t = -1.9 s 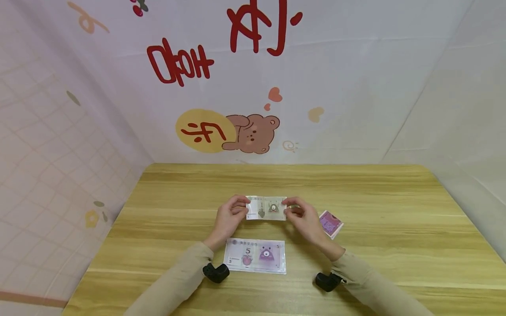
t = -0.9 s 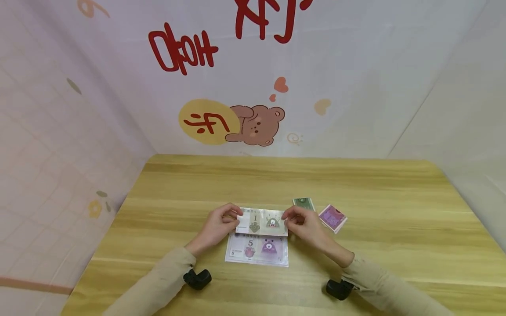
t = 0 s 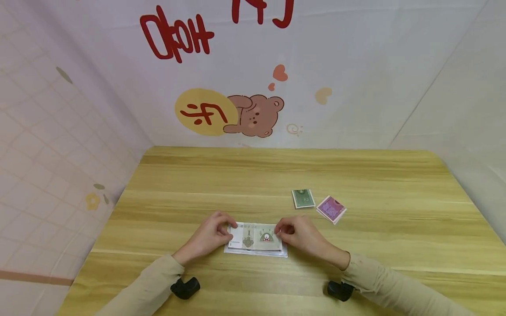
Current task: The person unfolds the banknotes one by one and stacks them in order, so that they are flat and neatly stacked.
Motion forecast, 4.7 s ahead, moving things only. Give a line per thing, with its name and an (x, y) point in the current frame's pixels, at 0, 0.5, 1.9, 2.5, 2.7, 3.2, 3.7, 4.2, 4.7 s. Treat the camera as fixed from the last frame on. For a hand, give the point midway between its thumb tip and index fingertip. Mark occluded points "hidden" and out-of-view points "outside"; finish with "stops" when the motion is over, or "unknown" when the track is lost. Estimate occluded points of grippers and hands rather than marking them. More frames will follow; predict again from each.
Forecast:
left hand: (234, 234) (234, 234) (252, 220) (269, 216) (276, 215) (300, 213) (327, 207) (331, 204) (335, 205)
right hand: (278, 236) (278, 238) (294, 226) (334, 214) (340, 213) (343, 209) stops

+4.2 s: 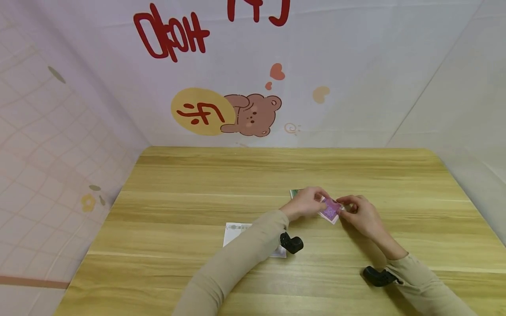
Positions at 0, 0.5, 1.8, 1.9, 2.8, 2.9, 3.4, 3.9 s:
magenta play banknote: (330, 210) (330, 211) (310, 194) (309, 195) (297, 197) (295, 196) (288, 198) (280, 201)
left hand: (330, 204) (333, 205) (303, 197) (303, 198) (290, 194) (285, 192) (270, 197) (261, 198)
right hand: (341, 207) (340, 208) (324, 193) (322, 193) (313, 197) (314, 197) (312, 198) (304, 202)

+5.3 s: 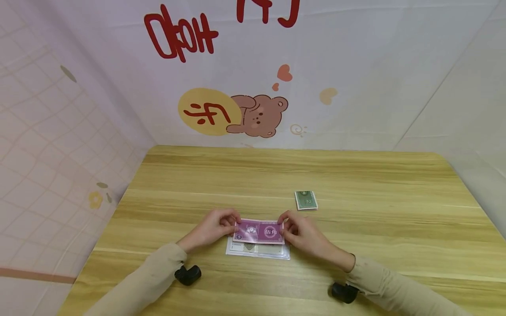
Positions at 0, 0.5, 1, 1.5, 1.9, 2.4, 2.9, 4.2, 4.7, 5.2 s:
left hand: (240, 229) (239, 235) (240, 236) (242, 236) (246, 226) (259, 215) (275, 206) (303, 190) (303, 201) (297, 190)
right hand: (281, 231) (278, 237) (278, 238) (278, 239) (287, 230) (307, 216) (317, 206) (315, 204) (315, 206) (313, 198)

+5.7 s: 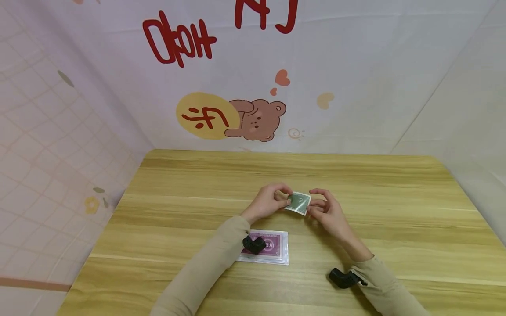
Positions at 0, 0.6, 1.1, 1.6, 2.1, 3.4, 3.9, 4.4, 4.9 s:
dark green play banknote: (298, 203) (299, 205) (295, 208) (296, 202) (289, 205) (269, 226) (260, 240) (258, 242) (256, 243)
left hand: (293, 200) (300, 205) (299, 203) (292, 197) (275, 197) (249, 223) (242, 235) (239, 237) (235, 239)
right hand: (310, 201) (305, 201) (302, 202) (307, 199) (309, 206) (291, 227) (282, 240) (280, 243) (277, 244)

